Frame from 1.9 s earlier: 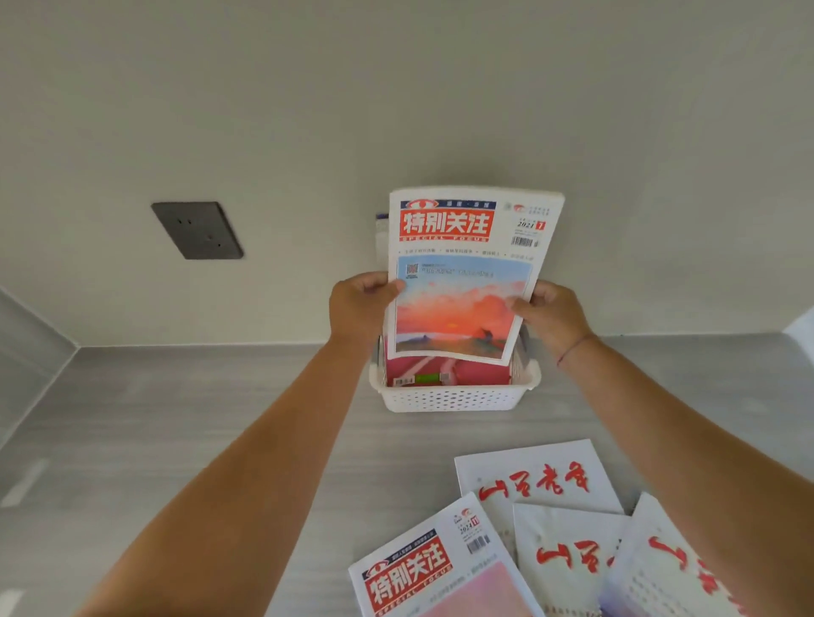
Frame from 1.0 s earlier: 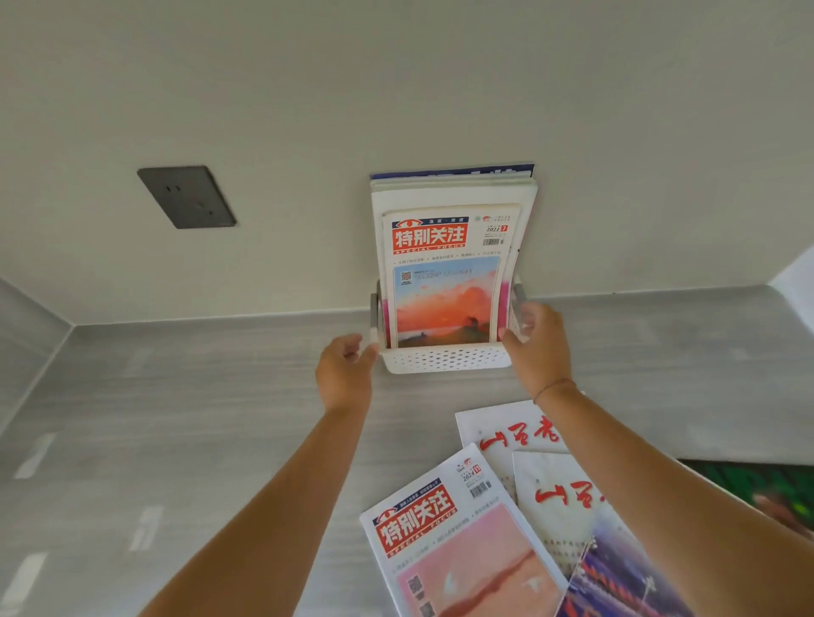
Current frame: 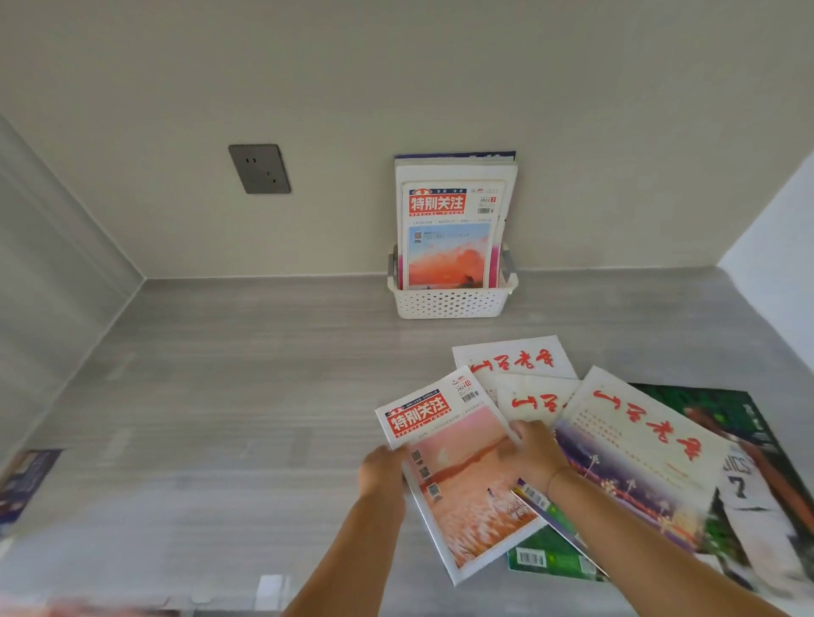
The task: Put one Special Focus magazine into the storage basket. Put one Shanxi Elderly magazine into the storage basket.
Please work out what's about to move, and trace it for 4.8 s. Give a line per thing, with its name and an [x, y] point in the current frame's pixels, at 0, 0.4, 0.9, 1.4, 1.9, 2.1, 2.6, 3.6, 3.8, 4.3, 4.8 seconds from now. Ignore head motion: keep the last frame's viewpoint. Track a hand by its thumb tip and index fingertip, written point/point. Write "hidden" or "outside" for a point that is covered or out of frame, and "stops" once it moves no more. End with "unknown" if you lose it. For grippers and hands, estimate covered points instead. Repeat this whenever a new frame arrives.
Special Focus magazine with pink field cover: [460, 468] [479, 471] [476, 368] [455, 196] [447, 223] [444, 234] [444, 234] [458, 240] [458, 240] [458, 240] hidden
Shanxi Elderly magazine with purple parade cover: [623, 477] [623, 477] [623, 477] [623, 477] [623, 477] [623, 477] [623, 477] [598, 482] [594, 482] [610, 390] [483, 205]
left hand: [408, 452]/[413, 454] [439, 451]/[443, 441] [416, 357]/[428, 358] [404, 212]/[406, 206] [408, 241]/[403, 241] [405, 249]/[396, 249] [400, 264]/[386, 264] [577, 424]/[559, 420] [580, 433]/[566, 429] [580, 362]/[583, 363] [430, 212]/[429, 209]
right hand: [504, 450]/[502, 442] [503, 451]/[500, 438] [514, 367]/[510, 360] [503, 211]/[501, 207] [488, 243]/[485, 238] [487, 250]/[490, 246] [508, 255]/[516, 248] [688, 501]/[716, 490] [683, 495]/[707, 489] [661, 428]/[659, 413] [541, 220]/[538, 216]

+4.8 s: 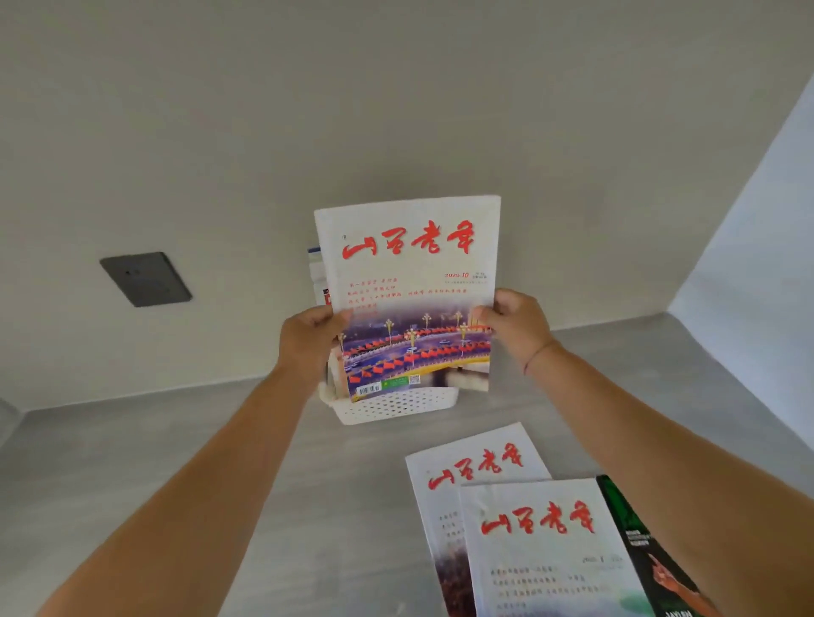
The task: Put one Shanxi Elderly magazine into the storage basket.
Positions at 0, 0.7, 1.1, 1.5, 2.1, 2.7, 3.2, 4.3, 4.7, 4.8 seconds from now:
Shanxi Elderly magazine with purple parade cover: [412, 299] [388, 332] [386, 330] [386, 328] [386, 328] [386, 328] [386, 328] hidden hidden hidden
Shanxi Elderly magazine with green landscape cover: [553, 560] [553, 560] [553, 560] [553, 560] [535, 583] [535, 577] [521, 489] [392, 326] stops
left hand: [351, 317]/[351, 311] [333, 341]/[321, 341] [335, 345]/[327, 343] [367, 415]/[346, 406] [511, 589]/[496, 575] outside/[527, 585] [498, 528]/[492, 510] [332, 336]/[331, 334] [333, 344]/[321, 345] [331, 350]/[322, 351]
right hand: [478, 312]/[474, 308] [442, 330]/[443, 327] [450, 335]/[451, 328] [506, 414]/[513, 401] [631, 609]/[637, 576] outside [613, 551]/[602, 526] [437, 332]/[438, 329] [441, 337]/[440, 331] [443, 340]/[445, 333]

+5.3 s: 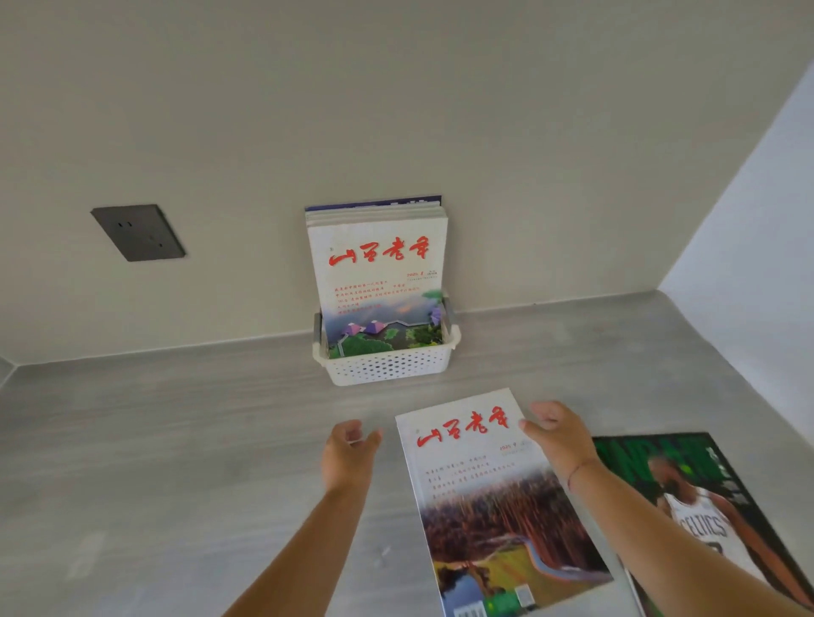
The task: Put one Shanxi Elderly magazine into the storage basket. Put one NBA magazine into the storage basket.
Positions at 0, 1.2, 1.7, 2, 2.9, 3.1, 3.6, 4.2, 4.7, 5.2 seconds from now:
Shanxi Elderly magazine with autumn forest cover: [496, 506] [493, 435] [415, 289] [388, 260] [382, 295] stops
green and black NBA magazine: [702, 534] [702, 534] [702, 534] [702, 534] [702, 534] [702, 534] [758, 574] outside outside [686, 479]
left hand: [379, 429]/[362, 423] [457, 480]/[465, 475] [355, 323]/[357, 318] [320, 286]/[322, 278] [327, 327]/[313, 323] [345, 362]/[314, 362] [588, 489]/[550, 477] [649, 529]/[646, 522] [650, 531]/[620, 507] [527, 451]/[536, 439]
right hand: [518, 421]/[528, 407] [553, 489]/[548, 471] [477, 317]/[476, 313] [439, 270]/[438, 271] [449, 307]/[462, 292] [501, 352]/[515, 336] [756, 544]/[760, 524] [796, 601]/[801, 572] [773, 604]/[760, 587] [678, 479]/[674, 468]

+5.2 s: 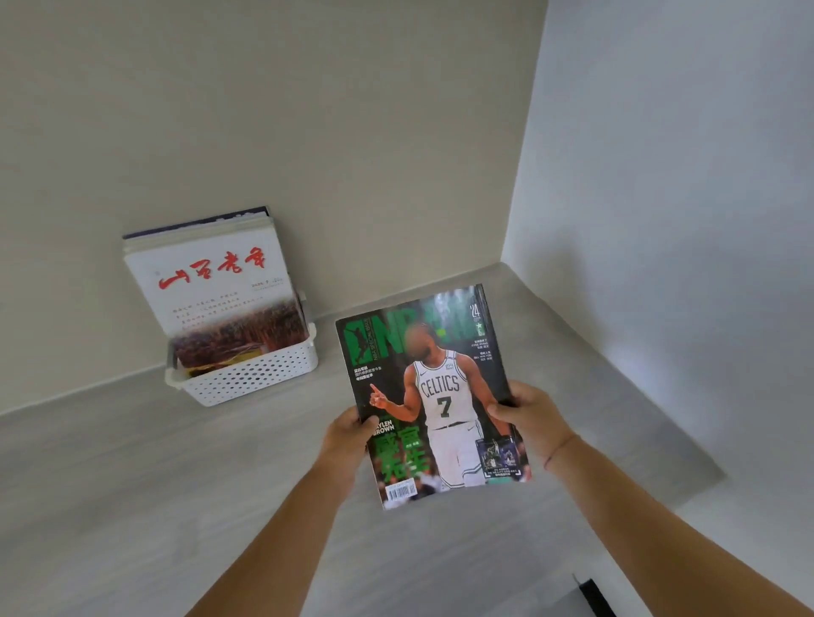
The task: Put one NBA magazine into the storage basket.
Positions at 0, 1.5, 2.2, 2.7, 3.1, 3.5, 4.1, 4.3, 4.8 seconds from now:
green and black NBA magazine: [436, 401] [284, 332] [283, 332] [307, 347] [398, 358] [496, 373] [581, 391] stops
white plastic storage basket: [248, 374] [248, 374] [242, 371] [267, 392] [363, 402] [463, 412] [554, 406] stops
left hand: [371, 419]/[380, 407] [191, 344]/[174, 343] [202, 326]/[194, 313] [230, 335]/[225, 328] [335, 338]/[331, 325] [453, 337]/[449, 324] [577, 329]/[579, 316] [582, 325]/[582, 312] [567, 326]/[562, 324]
right hand: [485, 409]/[478, 401] [286, 306]/[296, 301] [258, 304]/[276, 288] [287, 315]/[304, 302] [393, 329]/[411, 317] [517, 350]/[538, 340] [638, 364]/[670, 370] [640, 354]/[681, 368] [614, 396]/[639, 407]

